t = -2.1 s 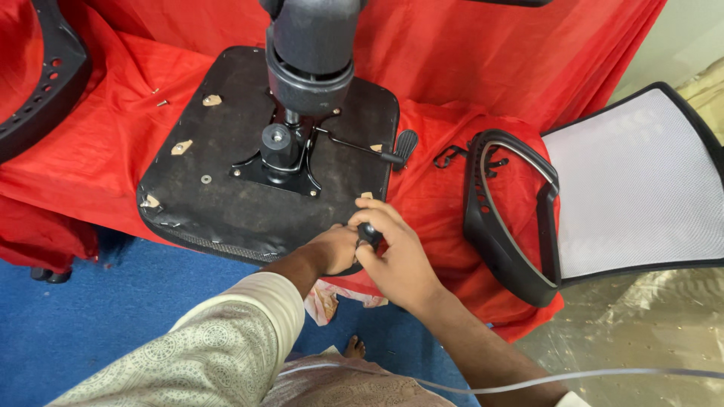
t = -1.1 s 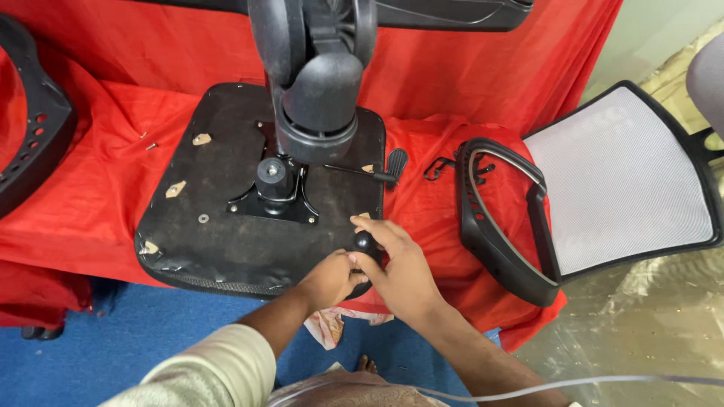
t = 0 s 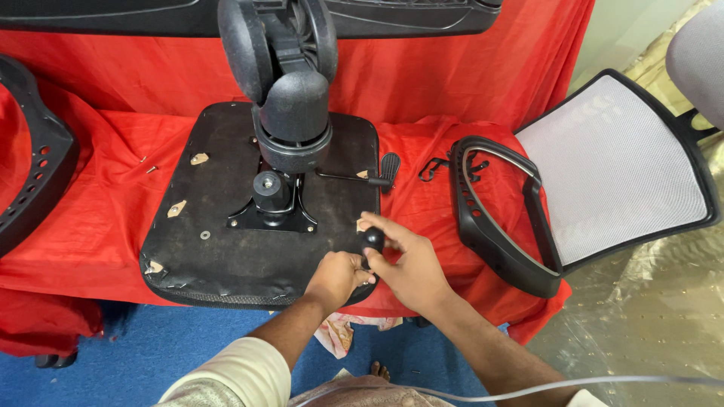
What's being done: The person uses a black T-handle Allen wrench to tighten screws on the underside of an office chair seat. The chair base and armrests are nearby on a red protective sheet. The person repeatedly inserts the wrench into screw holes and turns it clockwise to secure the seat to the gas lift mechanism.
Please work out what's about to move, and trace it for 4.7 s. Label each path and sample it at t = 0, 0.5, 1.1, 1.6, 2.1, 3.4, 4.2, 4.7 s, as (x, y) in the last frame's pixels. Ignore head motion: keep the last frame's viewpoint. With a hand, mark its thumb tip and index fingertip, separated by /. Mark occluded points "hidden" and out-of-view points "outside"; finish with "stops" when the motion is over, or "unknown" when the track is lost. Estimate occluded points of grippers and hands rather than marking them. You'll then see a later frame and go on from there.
black-handled screwdriver: (371, 243) (380, 252) (426, 242) (421, 243) (415, 243) (386, 232) (382, 244) (373, 248)
left hand: (372, 277)/(369, 273) (368, 290)/(364, 278) (354, 272)/(362, 271) (356, 264)/(364, 263) (358, 266)/(364, 265) (369, 261)/(373, 254) (373, 272)/(372, 269) (368, 270)/(375, 264)
right hand: (367, 253)/(363, 215) (371, 262)/(373, 229) (418, 248)/(432, 225) (415, 247)/(428, 224) (402, 247)/(421, 230) (382, 242)/(375, 212) (367, 252)/(361, 224) (362, 264)/(359, 240)

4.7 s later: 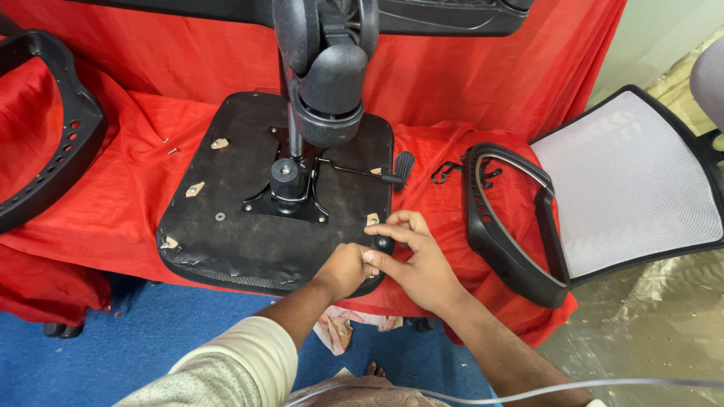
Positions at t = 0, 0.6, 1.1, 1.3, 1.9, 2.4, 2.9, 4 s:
black-handled screwdriver: (381, 245) (385, 252) (385, 248) (395, 249) (393, 246) (395, 246) (404, 237) (403, 232)
left hand: (375, 268)/(381, 262) (385, 276)/(389, 271) (387, 269)/(395, 261) (390, 274)/(390, 265) (365, 277)/(373, 268) (366, 272)/(377, 264) (364, 265)/(382, 257) (395, 252)/(402, 243)
right hand: (371, 259)/(370, 234) (381, 265)/(375, 239) (382, 259)/(374, 234) (381, 259)/(380, 236) (381, 256)/(381, 232) (383, 257)/(385, 235) (392, 245)/(391, 225) (396, 241)/(394, 215)

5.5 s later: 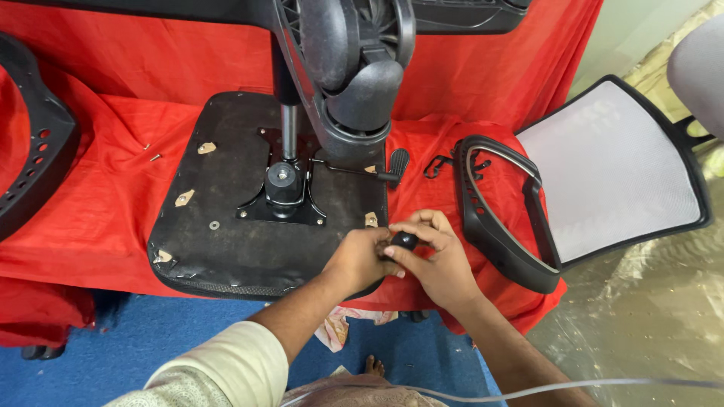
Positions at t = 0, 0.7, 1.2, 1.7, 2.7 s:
black-handled screwdriver: (400, 243) (402, 240) (410, 242) (403, 250) (407, 228)
left hand: (397, 273)/(391, 254) (396, 264)/(399, 243) (397, 268)/(392, 248) (392, 267)/(395, 254) (393, 246)/(401, 234)
right hand: (391, 254)/(392, 227) (394, 245)/(397, 219) (401, 246)/(405, 225) (400, 263)/(399, 236) (414, 238)/(403, 208)

